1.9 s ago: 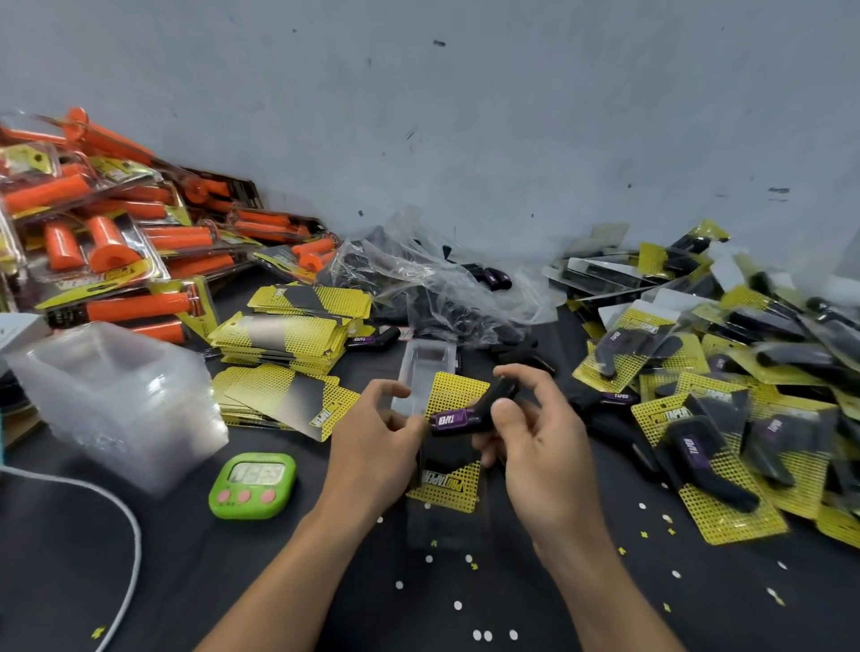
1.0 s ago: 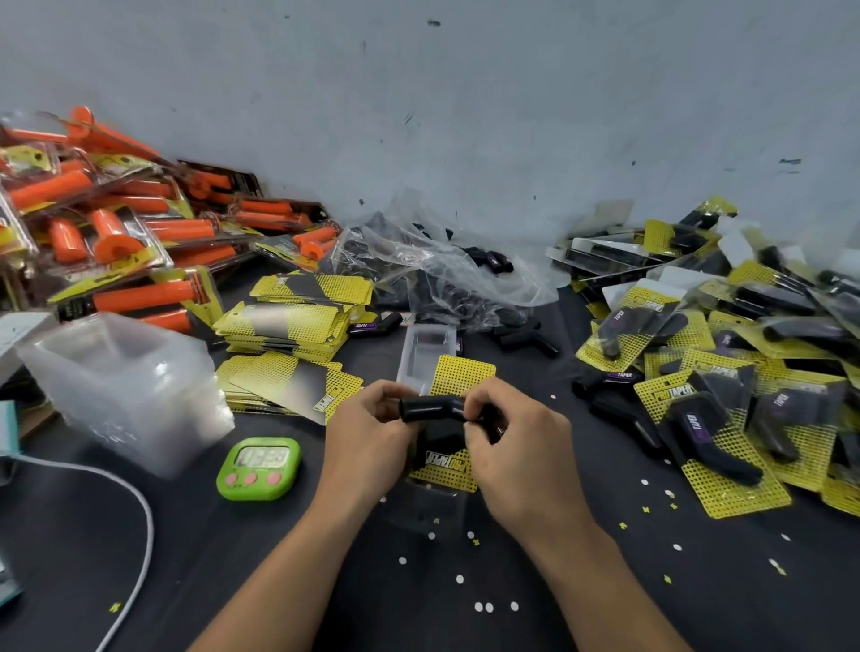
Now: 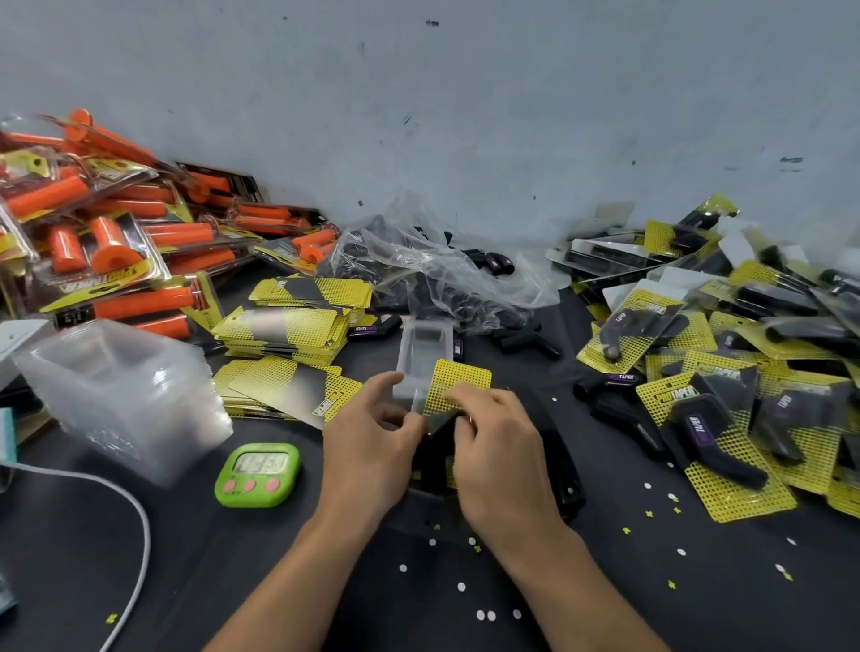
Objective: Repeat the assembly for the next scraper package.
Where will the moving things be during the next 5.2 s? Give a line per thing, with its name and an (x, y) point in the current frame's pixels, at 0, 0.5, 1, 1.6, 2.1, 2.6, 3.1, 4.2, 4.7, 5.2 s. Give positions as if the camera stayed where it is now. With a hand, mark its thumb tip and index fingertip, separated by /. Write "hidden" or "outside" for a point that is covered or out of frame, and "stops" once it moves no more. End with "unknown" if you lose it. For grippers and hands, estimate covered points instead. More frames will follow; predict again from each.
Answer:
black angled handle with purple label: (433, 450) (373, 409) (403, 425) (414, 418) (422, 419) (419, 413) (401, 392) (422, 388) (417, 389) (427, 381)
yellow backing card with white back: (450, 417) (451, 420) (467, 366) (469, 383) (521, 394) (439, 451) (429, 463) (448, 482) (436, 490) (443, 475)
clear plastic blister shell: (430, 491) (373, 422) (409, 435) (411, 426) (420, 429) (422, 421) (405, 399) (421, 385) (416, 383) (426, 375)
left hand: (415, 416)/(412, 375) (339, 385)/(333, 364) (370, 402)/(363, 370) (384, 421)/(370, 391) (410, 425)/(377, 388) (390, 427)/(374, 392) (379, 420)/(380, 404) (390, 418)/(390, 396) (393, 414)/(385, 383) (404, 426)/(399, 379)
right hand: (466, 412)/(441, 387) (411, 462)/(451, 393) (513, 399)/(494, 365) (468, 439)/(458, 430) (482, 434)/(492, 439) (443, 445)/(452, 486) (473, 476)/(482, 480) (459, 448)/(457, 461) (435, 469)/(439, 459) (444, 452)/(449, 454)

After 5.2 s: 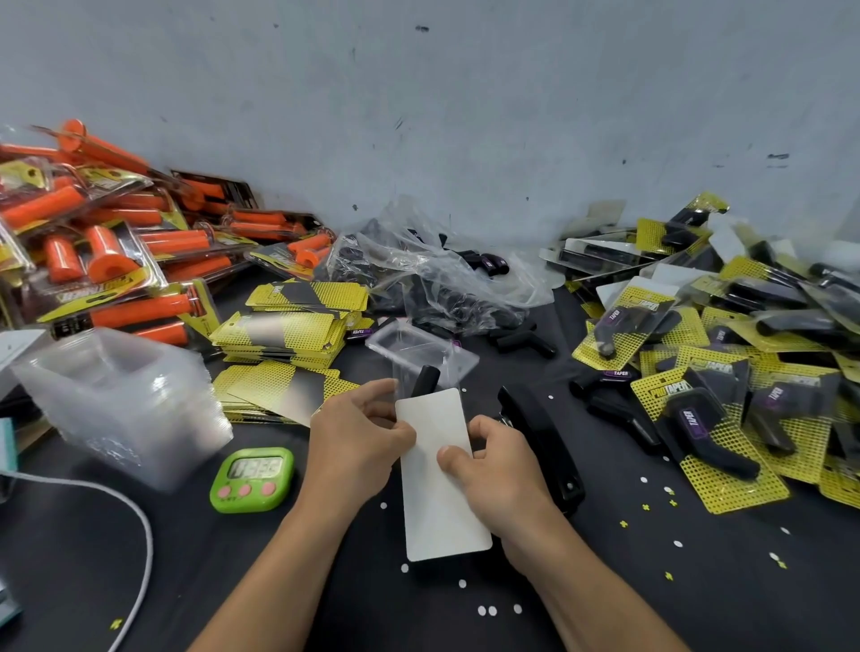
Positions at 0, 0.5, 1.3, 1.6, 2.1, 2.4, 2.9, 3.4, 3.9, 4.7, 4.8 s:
black angled handle with purple label: (425, 382) (426, 380) hidden hidden hidden (408, 398) (407, 388) (399, 386) (386, 371) (387, 361) (385, 360)
yellow backing card with white back: (442, 475) (442, 466) (423, 437) (433, 411) (448, 384) (399, 418) (411, 396) (402, 392) (391, 373) (393, 357) (392, 358)
clear plastic blister shell: (423, 376) (426, 373) (404, 359) (404, 375) (403, 401) (402, 418) (411, 399) (402, 395) (391, 375) (392, 361) (391, 362)
black stapler: (543, 446) (543, 446) (543, 446) (543, 446) (543, 446) (543, 446) (543, 446) (500, 428) (480, 437) (449, 444) (449, 442)
left hand: (403, 427)/(397, 381) (413, 444)/(405, 377) (408, 446)/(375, 354) (414, 432)/(412, 362) (404, 383)/(390, 362) (413, 398)/(415, 376) (403, 407)/(410, 370) (394, 405)/(378, 371) (384, 387)/(386, 349) (385, 381)/(385, 336) (385, 381)/(386, 334)
right hand: (442, 452)/(448, 454) (452, 435)/(459, 458) (439, 483)/(432, 450) (447, 431)/(447, 455) (456, 448)/(471, 452) (418, 480)/(409, 452) (453, 423)/(454, 404) (469, 426)/(508, 393) (444, 469)/(486, 425) (419, 498)/(447, 420) (417, 495)/(450, 419)

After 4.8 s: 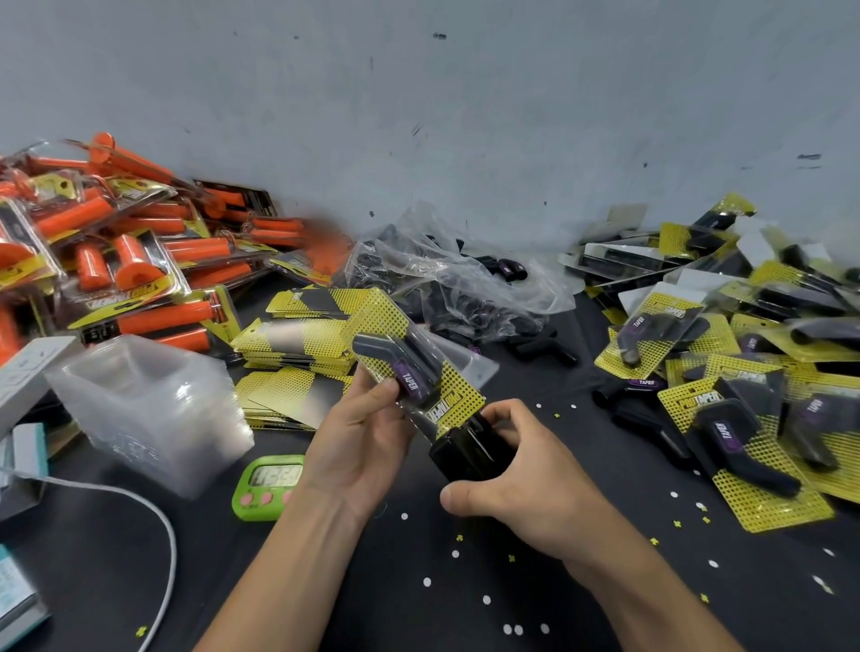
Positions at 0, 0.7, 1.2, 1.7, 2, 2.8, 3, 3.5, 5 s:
black angled handle with purple label: (406, 368) (420, 376) (429, 377) (419, 381) (442, 396) (421, 430) (470, 382) hidden hidden
yellow backing card with white back: (413, 366) (427, 368) (433, 369) (418, 378) (446, 400) (428, 440) (467, 384) hidden hidden
clear plastic blister shell: (411, 370) (425, 373) (431, 375) (418, 381) (446, 403) (428, 441) (467, 386) hidden hidden
black stapler: (473, 454) (470, 460) (475, 448) (506, 449) (544, 419) (558, 456) stops
nested clear blister shells: (464, 360) (464, 360) (464, 360) (464, 360) (464, 360) (464, 360) (464, 360) (464, 360) (434, 373)
yellow backing card with white back: hidden hidden hidden hidden (302, 395) (302, 395) (302, 395) (315, 392) (345, 386)
left hand: (405, 390)/(406, 341) (420, 393)/(421, 344) (427, 398)/(430, 347) (423, 399)/(415, 352) (434, 414)/(446, 368) (368, 384)/(380, 380) (360, 374)/(387, 376) (386, 401)/(340, 362) (397, 399)/(405, 380)
right hand: (440, 507)/(472, 429) (440, 512)/(460, 427) (444, 489)/(468, 428) (467, 473)/(481, 432) (497, 412)/(523, 379) (457, 456)/(479, 495) (498, 404)/(492, 439) (463, 441)/(456, 461) (416, 447)/(416, 411)

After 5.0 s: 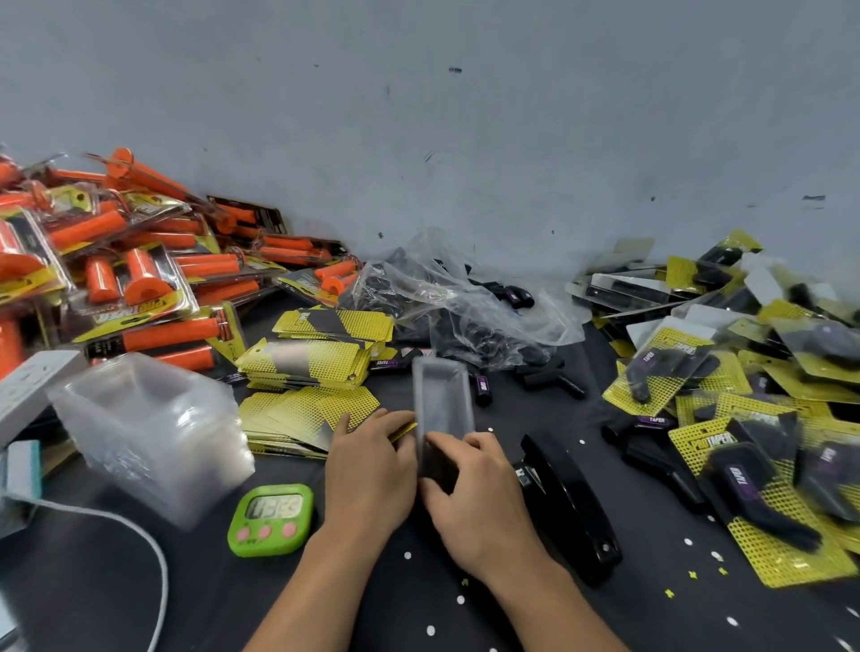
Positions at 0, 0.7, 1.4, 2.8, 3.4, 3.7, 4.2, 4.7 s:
nested clear blister shells: (443, 403) (464, 403) (469, 411) stops
yellow backing card with white back: (352, 414) (375, 415) (348, 387) (352, 402) (343, 397) stops
clear plastic blister shell: hidden hidden (411, 460) (419, 501) (451, 527) (438, 537) (452, 503) (455, 525)
black angled handle with purple label: hidden hidden (408, 531) (448, 481) (467, 491) (455, 511) (480, 480) (459, 499)
left hand: (402, 427)/(411, 407) (418, 429)/(425, 411) (359, 434)/(384, 375) (400, 418)/(361, 416) (412, 465)/(441, 439) (411, 453)/(441, 429) (439, 454)/(415, 413) (432, 476)/(446, 436)
right hand: (421, 479)/(422, 441) (442, 443)/(444, 413) (378, 569)/(399, 530) (447, 487)/(423, 462) (456, 491)/(451, 466) (434, 489)/(439, 463) (465, 453)/(479, 430) (461, 467)/(454, 468)

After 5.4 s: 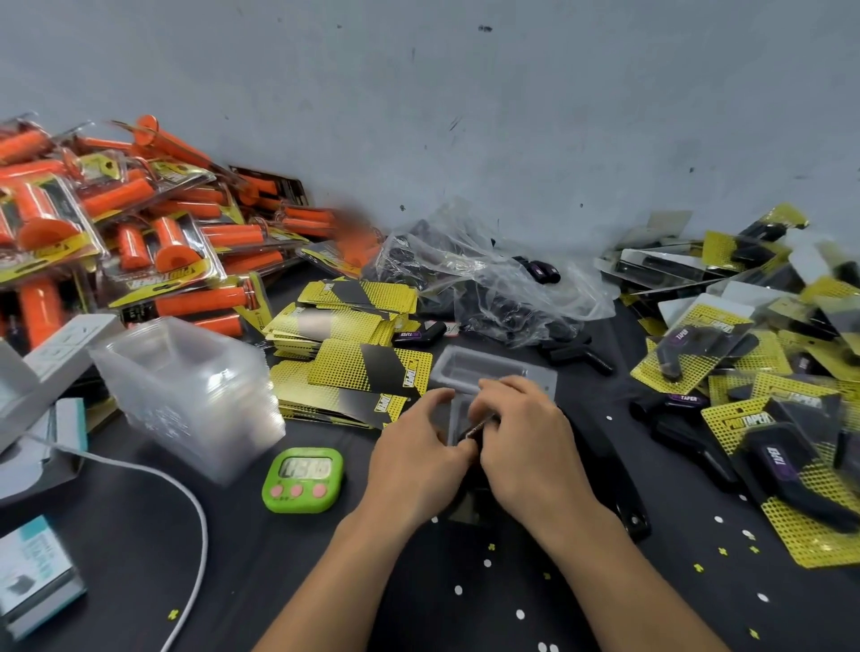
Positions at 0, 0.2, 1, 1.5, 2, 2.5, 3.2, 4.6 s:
yellow backing card with white back: (371, 368) (369, 367) (500, 474) (501, 525) (502, 505) (504, 494) (511, 516) (515, 502)
clear plastic blister shell: (465, 457) (483, 470) (452, 425) (469, 427) (463, 409) (463, 406) (476, 395) (493, 394)
black angled handle with purple label: (473, 470) (472, 464) (469, 439) (467, 425) (463, 408) (465, 407) (479, 401) (494, 398)
left hand: (476, 436)/(459, 382) (463, 433)/(441, 393) (471, 434)/(451, 383) (432, 422)/(438, 430) (428, 419)/(442, 418) (428, 422)/(445, 419) (448, 417)/(444, 406) (465, 442)/(467, 407)
right hand: (491, 424)/(469, 422) (439, 367)/(413, 355) (527, 462)/(532, 488) (531, 520)/(556, 530) (542, 485)/(512, 483) (516, 492)/(506, 469) (519, 491)/(496, 489) (524, 460)/(529, 506)

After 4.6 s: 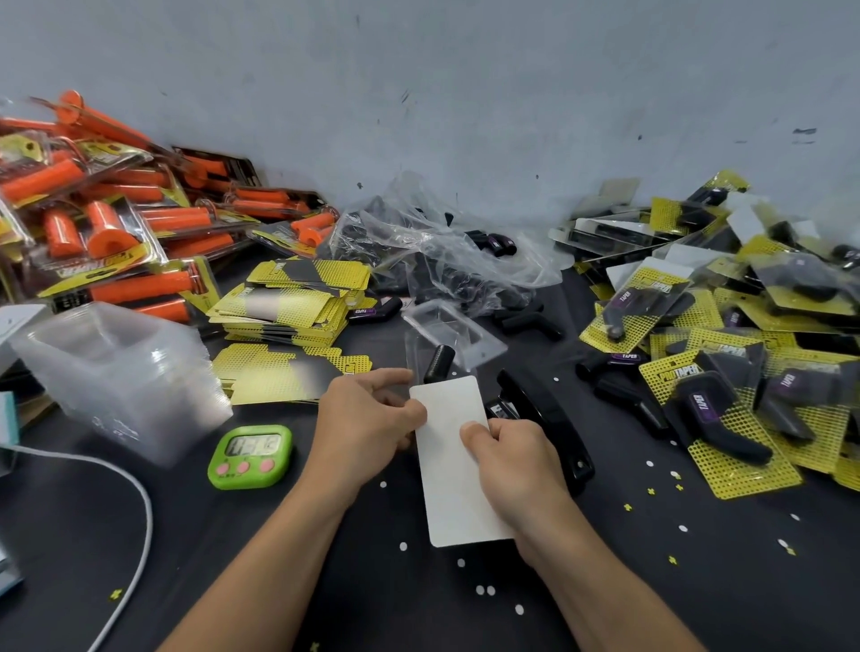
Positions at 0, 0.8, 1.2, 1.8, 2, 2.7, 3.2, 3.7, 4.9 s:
black stapler: (547, 423) (547, 423) (547, 423) (547, 423) (547, 423) (547, 423) (500, 408) (453, 436) (449, 422)
yellow backing card with white back: (461, 461) (449, 413) (445, 379) (445, 372) (452, 380) (427, 381) (400, 360) (385, 344) (414, 341)
clear plastic blister shell: (437, 360) hidden hidden (457, 372) (454, 380) (427, 384) (400, 362) (385, 346) (411, 346)
black angled handle with purple label: (439, 364) hidden hidden (454, 372) (460, 377) (422, 376) (394, 357) (377, 345) (405, 349)
left hand: (413, 409)/(414, 376) (425, 417)/(449, 366) (417, 393)/(440, 340) (441, 375)/(453, 374) (422, 410)/(439, 379) (411, 371)/(416, 360) (383, 356)/(378, 345) (369, 342)/(365, 332) (392, 351)/(394, 335)
right hand: (468, 421)/(474, 464) (452, 423)/(443, 438) (449, 432)/(439, 441) (427, 447)/(439, 445) (432, 445)/(442, 435) (450, 436)/(444, 414) (500, 399)/(501, 414) (430, 481)/(449, 410) (426, 455)/(441, 408)

